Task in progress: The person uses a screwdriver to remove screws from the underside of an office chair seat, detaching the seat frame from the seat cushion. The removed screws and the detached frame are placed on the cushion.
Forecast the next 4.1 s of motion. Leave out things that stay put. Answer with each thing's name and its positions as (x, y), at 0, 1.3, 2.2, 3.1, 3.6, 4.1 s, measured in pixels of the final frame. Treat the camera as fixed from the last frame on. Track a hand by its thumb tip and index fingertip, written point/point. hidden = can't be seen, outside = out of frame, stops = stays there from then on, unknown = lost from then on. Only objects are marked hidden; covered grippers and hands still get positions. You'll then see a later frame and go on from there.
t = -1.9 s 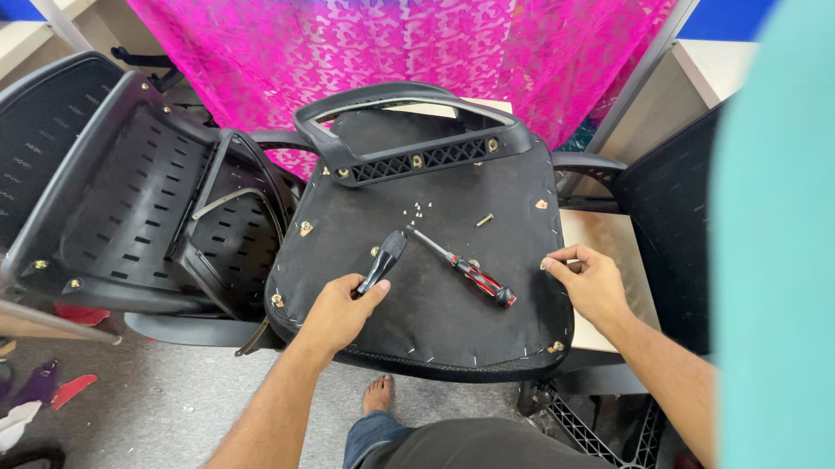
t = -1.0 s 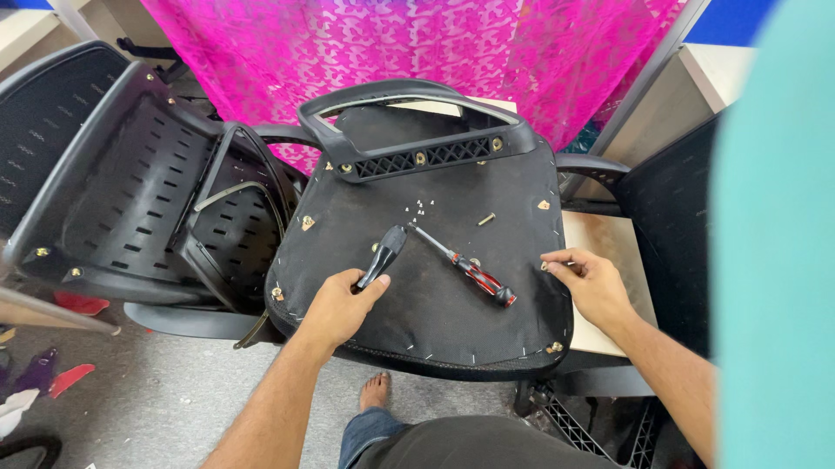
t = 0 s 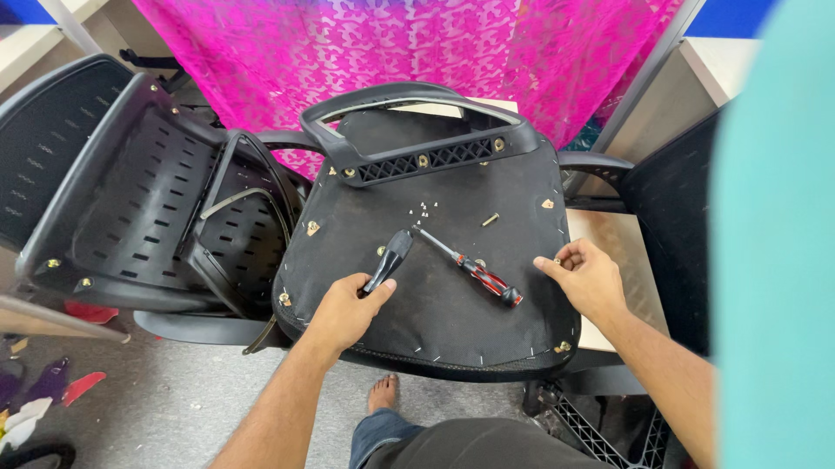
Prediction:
black pliers: (388, 262) (389, 263) (387, 263) (388, 262) (389, 258) (364, 246)
left hand: (391, 284)/(383, 306) (391, 285)/(382, 305) (391, 286)/(380, 308) (390, 280)/(377, 310) (372, 270)/(387, 291) (361, 268)/(351, 277)
right hand: (543, 264)/(559, 262) (551, 263)/(551, 253) (547, 261)/(563, 248) (542, 259)/(561, 265) (548, 266)/(559, 264) (570, 262)/(576, 262)

